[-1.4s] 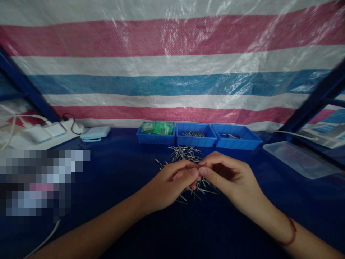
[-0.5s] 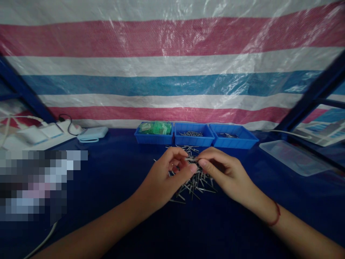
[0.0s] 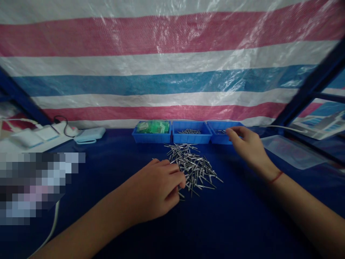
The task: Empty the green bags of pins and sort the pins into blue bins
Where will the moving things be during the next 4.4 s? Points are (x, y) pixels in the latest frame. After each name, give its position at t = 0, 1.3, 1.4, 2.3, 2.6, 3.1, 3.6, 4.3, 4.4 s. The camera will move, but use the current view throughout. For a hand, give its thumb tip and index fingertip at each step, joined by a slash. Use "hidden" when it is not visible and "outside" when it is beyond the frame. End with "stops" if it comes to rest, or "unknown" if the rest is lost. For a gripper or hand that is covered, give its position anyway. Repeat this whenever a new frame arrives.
left hand: (177, 190)/(182, 193) (194, 174)/(194, 177) (193, 174)/(194, 178) (191, 167)/(190, 167) (191, 167)/(189, 164) (194, 175)/(189, 162) (168, 168)/(170, 166) (162, 163)/(161, 167) (161, 160)/(160, 165)
right hand: (227, 129)/(225, 132) (192, 169)/(191, 172) (192, 169)/(191, 171) (194, 165)/(194, 165) (192, 165)/(190, 164) (195, 164)/(191, 166) (236, 126)/(237, 124) (205, 149)/(204, 142) (202, 153)/(200, 147)

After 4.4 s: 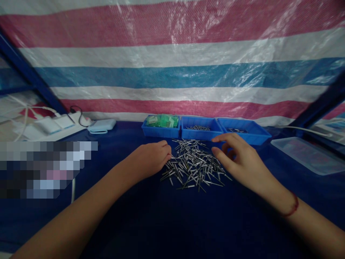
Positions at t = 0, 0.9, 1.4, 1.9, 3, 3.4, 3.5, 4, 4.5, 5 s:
silver metal pin: hidden hidden hidden hidden hidden hidden (199, 157) (201, 155) (197, 155) (210, 134)
left hand: (170, 153)/(168, 158) (203, 161)/(202, 170) (204, 161)/(203, 163) (199, 159)/(197, 156) (175, 158)/(175, 159) (187, 152)/(187, 156) (194, 153)/(194, 158) (201, 158)/(204, 161) (201, 159)/(198, 157) (194, 148)/(188, 142)
right hand: (213, 149)/(211, 143) (206, 162)/(204, 162) (208, 161)/(202, 157) (203, 159)/(200, 162) (202, 157)/(203, 149) (201, 161)/(199, 156) (201, 161)/(199, 157) (206, 159)/(202, 158) (207, 159)/(203, 155) (219, 139)/(215, 145)

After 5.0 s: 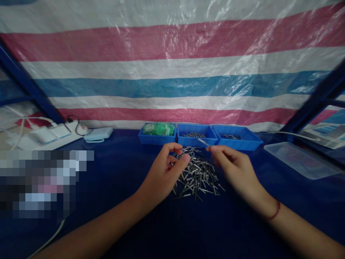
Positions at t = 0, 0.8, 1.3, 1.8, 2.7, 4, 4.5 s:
silver metal pin: hidden hidden hidden (192, 172) (196, 169) (194, 161) hidden
left hand: (188, 156)/(183, 150) (166, 158)/(173, 157) (161, 158)/(161, 162) (192, 176)/(193, 177) (198, 173)/(200, 179) (194, 166)/(189, 161) (184, 154)/(185, 149)
right hand: (212, 147)/(209, 153) (212, 146)/(207, 158) (207, 150)/(203, 165) (195, 176)/(189, 171) (198, 172)/(193, 169) (197, 164)/(195, 170) (232, 136)/(228, 145)

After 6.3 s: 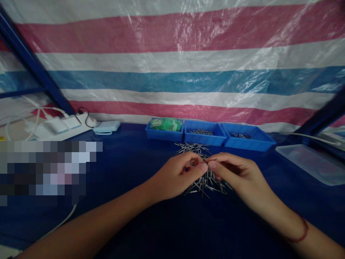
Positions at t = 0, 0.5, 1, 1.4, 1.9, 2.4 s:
silver metal pin: (206, 162) (206, 163) (201, 160) (224, 135) hidden hidden
left hand: (206, 166)/(206, 170) (207, 166)/(207, 171) (204, 164)/(203, 161) (202, 158)/(201, 153) (181, 151)/(184, 150) (179, 164)/(178, 165)
right hand: (208, 166)/(205, 164) (208, 166)/(205, 163) (208, 163)/(206, 160) (232, 141)/(227, 146) (237, 134)/(232, 149) (211, 153)/(210, 174)

